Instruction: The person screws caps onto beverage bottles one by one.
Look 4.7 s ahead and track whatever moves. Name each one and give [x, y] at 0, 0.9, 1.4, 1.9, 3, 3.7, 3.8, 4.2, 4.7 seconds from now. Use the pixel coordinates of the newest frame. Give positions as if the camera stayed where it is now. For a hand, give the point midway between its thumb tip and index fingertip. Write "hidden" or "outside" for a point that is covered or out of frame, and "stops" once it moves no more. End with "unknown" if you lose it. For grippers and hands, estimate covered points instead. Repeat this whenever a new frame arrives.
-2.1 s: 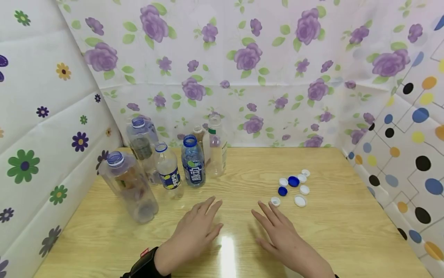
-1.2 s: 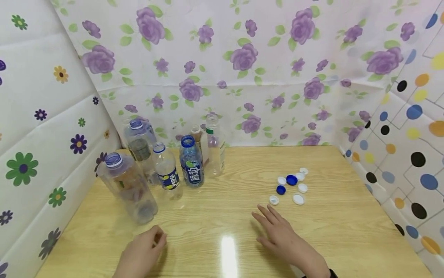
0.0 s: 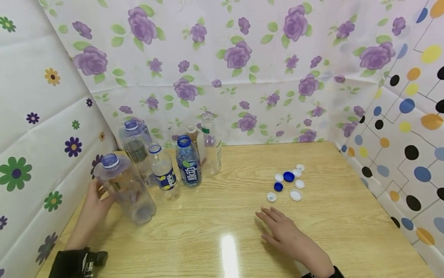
amber tea bottle with orange-red label: [121, 185] [118, 184] [110, 183] [83, 191] [154, 211] [196, 205] [200, 202] [217, 196] [220, 195]
left hand: [112, 178] [121, 173] [109, 179] [81, 184] [153, 204] [194, 197] [198, 195] [214, 188] [218, 187]
right hand: [256, 221] [254, 223] [254, 225] [252, 226] [253, 228] stops

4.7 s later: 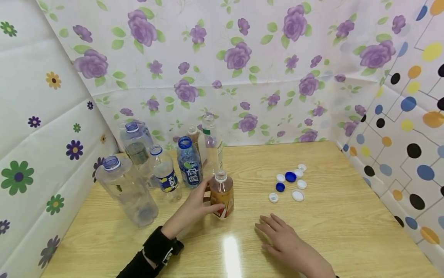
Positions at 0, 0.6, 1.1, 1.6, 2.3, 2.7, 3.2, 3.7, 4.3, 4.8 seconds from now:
small white bottle cap with printed top: [273, 198] [273, 198] [273, 198] [273, 198] [269, 196] [266, 198] [264, 199] [255, 187] [241, 176] [236, 175]
right hand: [255, 232] [250, 210] [256, 191] [263, 195] [263, 197] [260, 196] [259, 200] [246, 187] [235, 175] [231, 174]

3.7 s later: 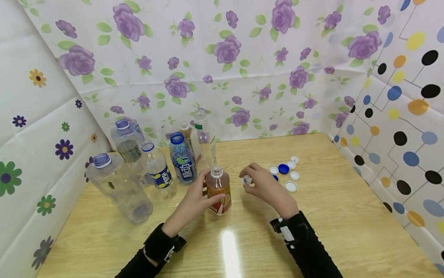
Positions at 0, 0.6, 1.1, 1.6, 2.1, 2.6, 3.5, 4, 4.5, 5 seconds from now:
small white bottle cap with printed top: [247, 180] [232, 169] [226, 168] [216, 164] [215, 165] [214, 167] stops
right hand: [239, 181] [228, 169] [223, 168] [214, 163] [215, 168] [213, 171] [215, 172] [213, 171] stops

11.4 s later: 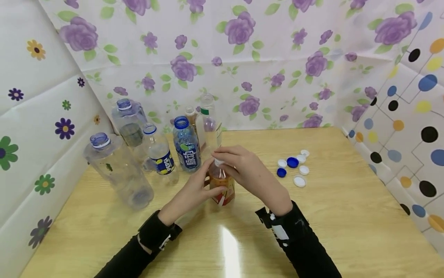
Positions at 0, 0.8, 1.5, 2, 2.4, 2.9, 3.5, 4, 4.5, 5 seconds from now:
amber tea bottle with orange-red label: [222, 184] [229, 162] [245, 151] stops
small white bottle cap with printed top: [219, 162] [227, 138] [245, 129] stops
left hand: [221, 171] [228, 150] [244, 141] [242, 143] [242, 143] [232, 140] [174, 127] [80, 137] [100, 149] [111, 156]
right hand: [215, 161] [282, 141] [296, 146] [293, 147] stops

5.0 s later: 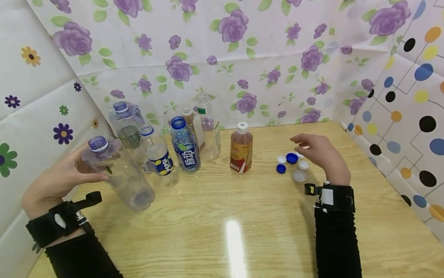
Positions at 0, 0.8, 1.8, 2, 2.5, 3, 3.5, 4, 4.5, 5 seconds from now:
large clear bottle with blue neck: [120, 174] [158, 169] [223, 160] [223, 160] [224, 159] [226, 161] stops
white plastic bottle cap: [303, 165] [303, 165] [303, 165] [303, 165] [302, 167] [300, 151] [300, 140] [290, 132] [281, 126] [273, 125]
left hand: [110, 159] [148, 157] [219, 143] [220, 142] [221, 141] [223, 142] [221, 141] [218, 141] [219, 142] [220, 144]
right hand: [289, 144] [289, 144] [295, 155] [295, 160] [293, 165] [293, 152] [292, 140] [284, 133] [277, 126] [271, 125]

